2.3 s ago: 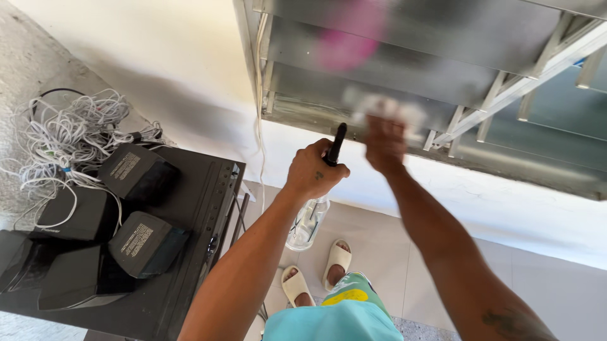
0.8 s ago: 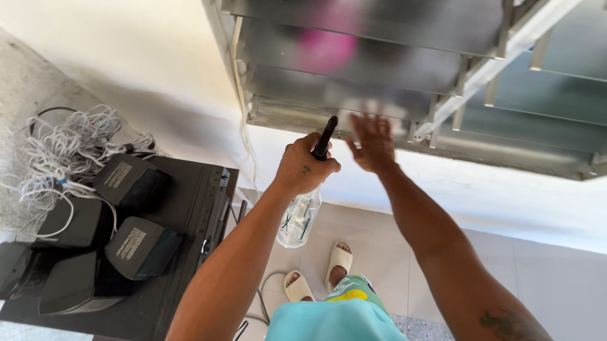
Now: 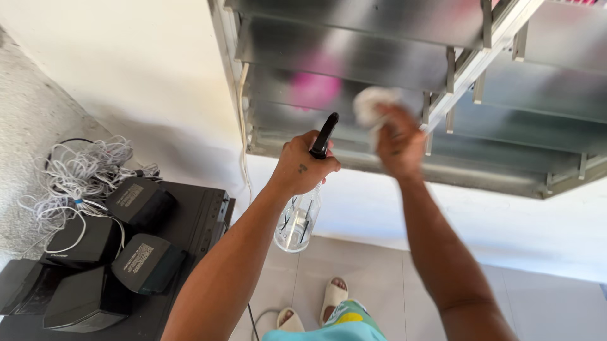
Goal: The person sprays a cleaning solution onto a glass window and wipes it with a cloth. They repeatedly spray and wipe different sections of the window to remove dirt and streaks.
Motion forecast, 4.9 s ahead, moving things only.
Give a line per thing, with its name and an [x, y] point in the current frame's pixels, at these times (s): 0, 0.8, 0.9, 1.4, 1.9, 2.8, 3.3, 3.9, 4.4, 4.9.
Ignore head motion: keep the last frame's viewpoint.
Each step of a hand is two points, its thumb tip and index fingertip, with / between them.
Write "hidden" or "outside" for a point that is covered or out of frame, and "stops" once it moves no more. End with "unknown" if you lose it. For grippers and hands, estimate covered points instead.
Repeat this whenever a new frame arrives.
clear spray bottle with black nozzle: [302, 201] [271, 198] [270, 198] [307, 194] [303, 189] [283, 201] [288, 203] [253, 194] [295, 198] [302, 151]
white wiping cloth: [377, 105] [271, 48] [262, 49] [420, 66] [442, 25] [346, 7] [527, 22] outside outside outside
left hand: [336, 165]/[329, 151] [307, 148]/[295, 128] [305, 147]/[295, 131] [355, 148]/[344, 129] [352, 139]/[337, 116] [327, 141]/[313, 128] [342, 130]/[326, 122] [297, 118]/[280, 95] [351, 123]/[338, 98] [379, 45]/[349, 51]
right hand: [388, 124]/[380, 108] [256, 94]/[249, 42] [254, 102]/[234, 51] [396, 105]/[405, 54] [415, 58]/[441, 17] [332, 78]/[324, 5] [528, 62]/[542, 14] outside [375, 32]/outside outside

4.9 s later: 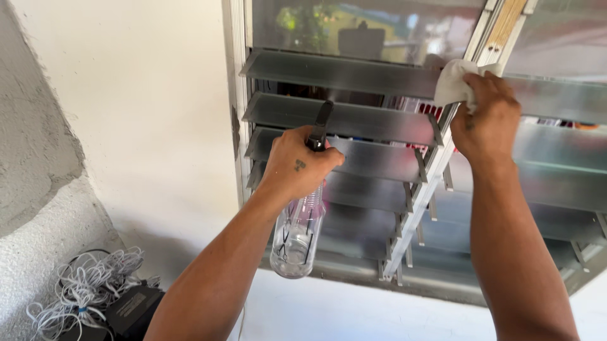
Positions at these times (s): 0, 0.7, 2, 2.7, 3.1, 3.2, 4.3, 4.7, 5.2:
clear spray bottle with black nozzle: [300, 215] [272, 220] [280, 228] [310, 239] [343, 253] [362, 254] [474, 253] [465, 246] [488, 244]
white wiping cloth: [462, 82] [280, 67] [291, 78] [421, 102] [417, 107] [536, 93] outside [504, 97] outside
set of frosted glass louver slats: [341, 152] [341, 152] [344, 142] [339, 148] [363, 139] stops
set of frosted glass louver slats: [545, 170] [545, 170] [545, 170] [545, 170] [545, 170] [545, 170] [563, 172] [580, 166] [580, 166]
left hand: [340, 155]/[326, 159] [303, 164]/[290, 157] [310, 175]/[299, 169] [348, 192]/[337, 182] [382, 206]/[371, 195] [403, 210]/[388, 195] [521, 212]/[502, 200] [512, 202]/[496, 191] [543, 207]/[528, 193]
right hand: [466, 104]/[466, 80] [269, 97]/[262, 65] [261, 119]/[266, 81] [387, 122]/[411, 93] [425, 122]/[416, 105] [514, 131]/[517, 100] [604, 127]/outside [447, 117]/[491, 91] outside

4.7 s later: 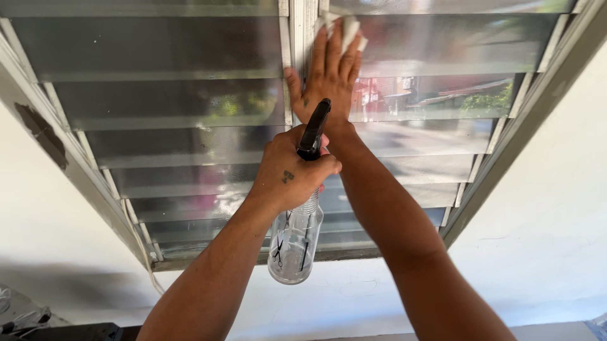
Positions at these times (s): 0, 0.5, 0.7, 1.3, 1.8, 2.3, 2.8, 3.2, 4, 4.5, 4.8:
clear spray bottle with black nozzle: [298, 223] [316, 217] [320, 216] [309, 219] [316, 224] [305, 230] [299, 249] [296, 255] [303, 250] [298, 252] [295, 256]
white wiping cloth: [340, 33] [478, 31] [526, 24] [319, 45] [498, 77] [357, 81] [466, 109] [413, 125] [407, 122] [362, 137] [466, 129]
left hand: [336, 162]/[326, 151] [360, 164]/[351, 148] [364, 161]/[356, 146] [354, 164]/[350, 148] [358, 174]/[355, 159] [342, 184]/[337, 169] [338, 206]/[335, 197] [328, 219]/[325, 207] [333, 210]/[333, 200] [338, 213]/[325, 210] [339, 225]/[332, 208]
right hand: [288, 68]/[327, 28] [448, 78]/[471, 31] [479, 52]/[521, 17] [299, 100]/[311, 57] [469, 105]/[499, 81] [319, 115]/[352, 86] [435, 136]/[458, 112] [377, 132]/[412, 121] [418, 128]/[425, 118] [350, 155]/[358, 133] [441, 130]/[475, 127]

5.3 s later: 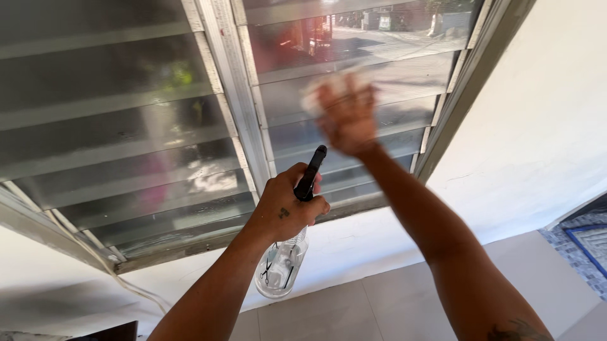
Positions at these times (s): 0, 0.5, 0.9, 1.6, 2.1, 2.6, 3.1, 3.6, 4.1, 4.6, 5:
clear spray bottle with black nozzle: [285, 246] [323, 242] [324, 246] [284, 266] [293, 267] [280, 274] [274, 274] [293, 269] [278, 275] [260, 282] [280, 281]
white wiping cloth: [334, 93] [380, 103] [379, 118] [292, 137] [427, 108] [369, 147] [297, 162] [394, 141] [365, 150] [299, 158] [405, 145]
left hand: [326, 207]/[318, 187] [356, 199]/[343, 182] [356, 202]/[342, 187] [321, 228]/[312, 213] [332, 232]/[323, 217] [317, 234]/[306, 222] [311, 235]/[305, 213] [330, 233]/[322, 219] [315, 239]/[308, 224] [296, 247]/[293, 227] [319, 245]/[309, 235]
right hand: [320, 118]/[323, 87] [353, 120]/[378, 102] [372, 138]/[367, 120] [265, 169]/[278, 145] [406, 124]/[427, 106] [337, 143]/[368, 138] [283, 191]/[287, 169] [371, 157]/[388, 136] [332, 157]/[362, 144] [284, 185]/[289, 161] [373, 157]/[401, 141]

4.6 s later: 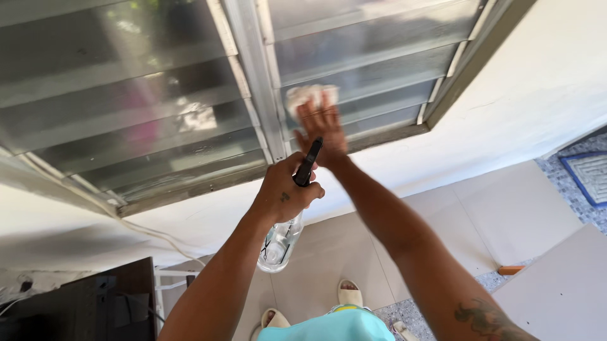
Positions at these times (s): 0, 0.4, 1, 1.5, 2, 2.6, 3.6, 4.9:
clear spray bottle with black nozzle: [284, 228] [303, 227] [294, 235] [292, 240] [302, 237] [282, 249] [145, 295] [141, 295]
white wiping cloth: [312, 99] [430, 83] [334, 123] [360, 112] [421, 99] [335, 139] [218, 162] [247, 153]
left hand: [320, 193]/[314, 173] [343, 190]/[331, 180] [330, 198]/[317, 187] [331, 204]/[319, 189] [338, 201]/[327, 186] [307, 206]/[295, 192] [166, 242]/[161, 230] [151, 238]/[150, 241]
right hand: [296, 130]/[301, 103] [393, 97]/[425, 78] [299, 138]/[321, 122] [338, 137]/[350, 113] [392, 120]/[424, 93] [313, 137]/[328, 135] [210, 163]/[213, 157] [250, 157]/[243, 150]

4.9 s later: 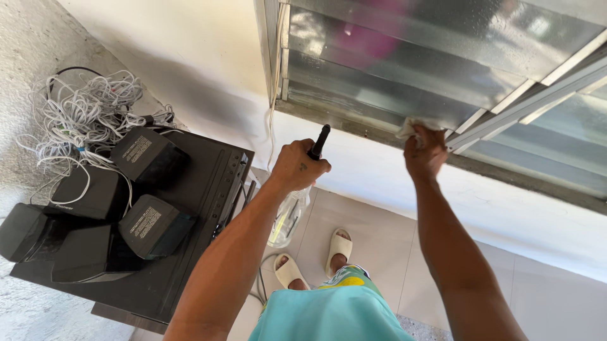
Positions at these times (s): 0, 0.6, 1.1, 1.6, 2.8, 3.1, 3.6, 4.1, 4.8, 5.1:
clear spray bottle with black nozzle: [292, 207] [283, 208] [300, 213] [316, 217] [302, 210] [303, 213] [275, 212] [309, 211] [314, 220] [294, 218]
white wiping cloth: [419, 130] [288, 95] [392, 127] [442, 120] [438, 116] [427, 110] [292, 80] [400, 125] [358, 60] [311, 37]
left hand: [327, 165]/[317, 164] [318, 168]/[311, 156] [340, 178]/[333, 161] [361, 183]/[354, 169] [347, 175]/[339, 159] [348, 177]/[342, 161] [315, 172]/[309, 153] [357, 179]/[350, 161] [366, 185]/[360, 160] [341, 175]/[336, 150]
right hand: [419, 135]/[419, 125] [290, 110]/[286, 82] [388, 133]/[390, 127] [448, 113]/[448, 116] [436, 119]/[445, 111] [410, 110]/[432, 113] [294, 85]/[287, 78] [398, 124]/[393, 120] [336, 77]/[343, 64] [300, 69]/[289, 57]

